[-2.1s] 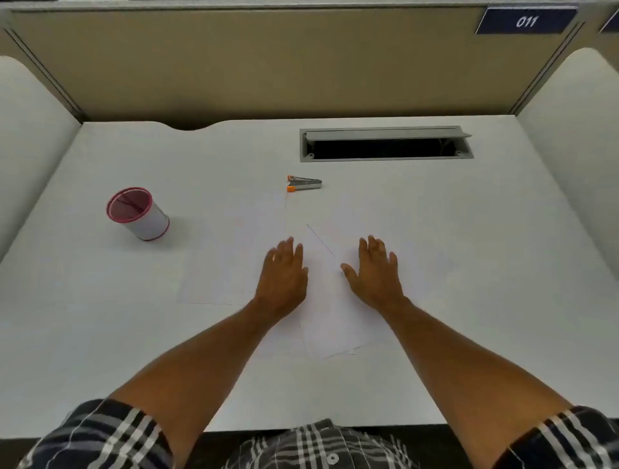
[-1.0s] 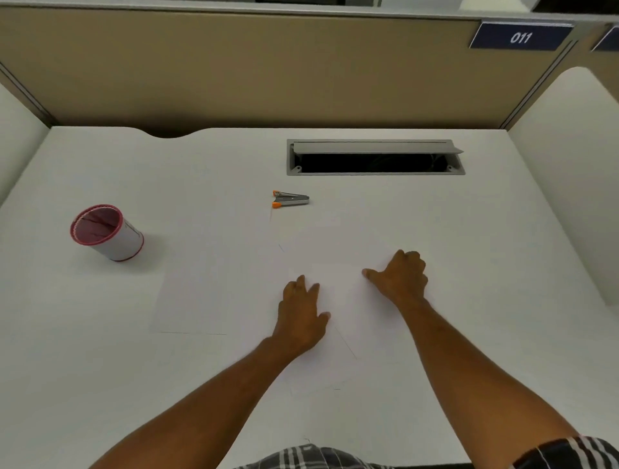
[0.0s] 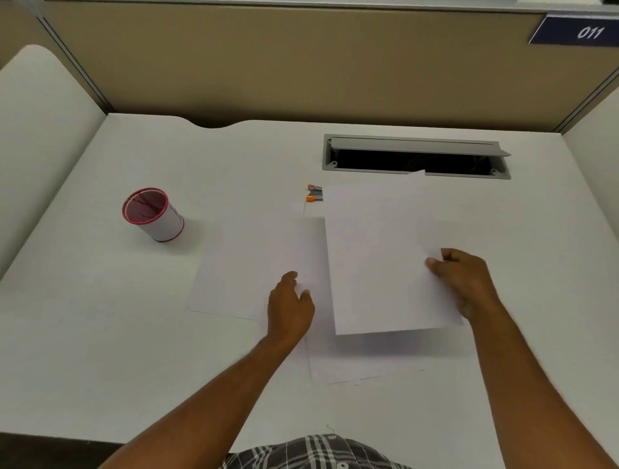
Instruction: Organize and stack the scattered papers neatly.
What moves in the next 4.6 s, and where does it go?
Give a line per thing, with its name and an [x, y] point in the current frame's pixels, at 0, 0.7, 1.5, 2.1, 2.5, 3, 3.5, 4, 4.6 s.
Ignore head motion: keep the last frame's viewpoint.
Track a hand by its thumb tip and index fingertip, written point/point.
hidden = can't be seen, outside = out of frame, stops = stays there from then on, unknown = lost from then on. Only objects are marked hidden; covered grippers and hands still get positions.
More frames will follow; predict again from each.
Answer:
white paper sheet: [387, 255] [346, 295] [362, 279] [361, 296] [341, 307] [348, 300] [342, 289] [337, 285] [318, 289]
white paper sheet: [300, 343] [300, 343] [300, 343] [288, 334] [290, 334] [285, 323] hidden hidden hidden
white paper sheet: [251, 259] [251, 259] [251, 259] [251, 259] [261, 259] [261, 257] [256, 257] [259, 264] [252, 272]
left hand: [304, 290]/[295, 273] [311, 291]/[296, 271] [322, 272]/[323, 257] [303, 290]/[277, 269] [302, 290]/[280, 267] [301, 276]/[305, 267] [268, 254]/[268, 249] [269, 278]/[224, 247] [264, 284]/[245, 268]
right hand: [425, 261]/[427, 255] [383, 297]/[395, 294] [390, 275]/[408, 256] [402, 289]/[400, 281] [380, 300]/[382, 299] [381, 281]/[390, 274] [379, 280]/[379, 268] [372, 278]/[373, 267] [360, 284]/[361, 277]

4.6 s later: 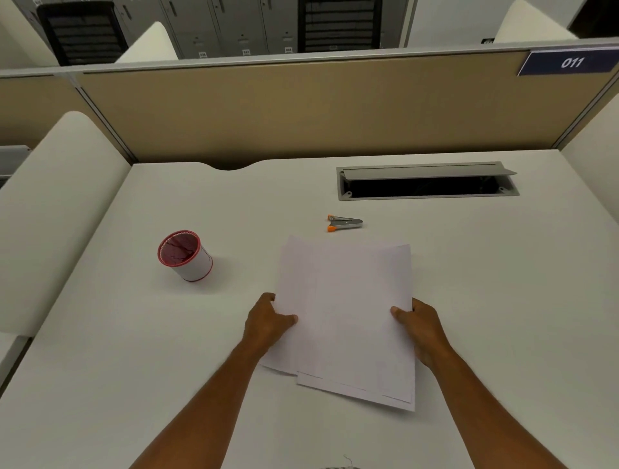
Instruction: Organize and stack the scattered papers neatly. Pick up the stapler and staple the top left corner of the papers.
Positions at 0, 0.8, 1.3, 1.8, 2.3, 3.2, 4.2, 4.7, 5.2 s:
small grey and orange stapler: [344, 223] [344, 223] [344, 223] [344, 223] [344, 223] [344, 223] [344, 223] [339, 222] [364, 219]
white paper sheet: [352, 317] [341, 322] [348, 260] [355, 265] [357, 266] [358, 263] [322, 313] [323, 306] [324, 302]
left hand: [298, 315]/[276, 301] [302, 326]/[306, 312] [299, 281]/[294, 258] [317, 286]/[295, 263] [316, 277]/[307, 259] [313, 241]/[307, 218] [294, 256]/[296, 253] [297, 250]/[296, 244] [306, 244]/[307, 234]
right hand: [393, 309]/[392, 301] [378, 300]/[382, 299] [395, 275]/[389, 267] [397, 274]/[398, 257] [395, 269]/[396, 254] [395, 274]/[395, 260] [376, 279]/[383, 283] [343, 226]/[341, 212] [363, 226]/[358, 220]

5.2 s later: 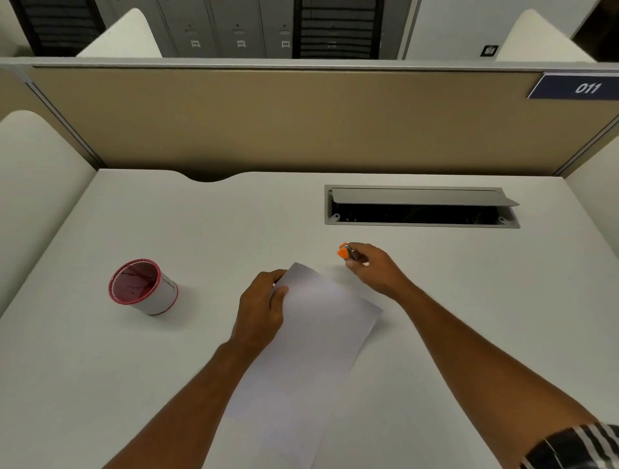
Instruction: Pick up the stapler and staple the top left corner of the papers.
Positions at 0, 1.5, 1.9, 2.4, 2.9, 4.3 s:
small grey and orange stapler: [350, 253] [436, 377] [438, 376] [435, 374] [436, 373] [389, 299]
white paper sheet: [298, 358] [340, 408] [340, 406] [339, 404] [340, 402] [330, 401]
left hand: [281, 286]/[283, 273] [369, 354]/[386, 339] [371, 351]/[388, 339] [372, 351]/[388, 339] [372, 350]/[388, 338] [322, 326]/[333, 310]
right hand: [349, 261]/[343, 253] [411, 366]/[397, 347] [412, 364]/[399, 347] [411, 363]/[397, 347] [411, 362]/[398, 345] [376, 301]/[374, 290]

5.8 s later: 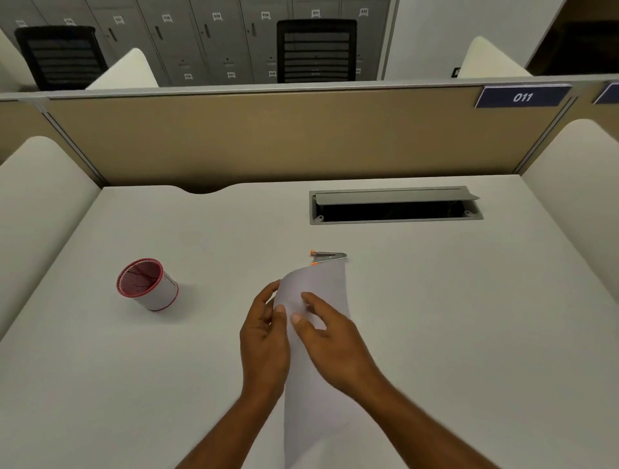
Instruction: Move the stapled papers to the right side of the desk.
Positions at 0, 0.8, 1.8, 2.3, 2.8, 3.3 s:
white paper sheet: [314, 353] [331, 366] [320, 316] [342, 311] [399, 299] [493, 290]
left hand: [280, 304]/[280, 281] [250, 296]/[238, 274] [271, 323]/[285, 299] [286, 319]/[297, 302] [349, 303]/[354, 296] [445, 285]/[454, 283]
right hand: [295, 312]/[303, 288] [387, 296]/[369, 288] [368, 308]/[420, 262] [391, 318]/[387, 305] [450, 309]/[444, 301] [539, 286]/[535, 280]

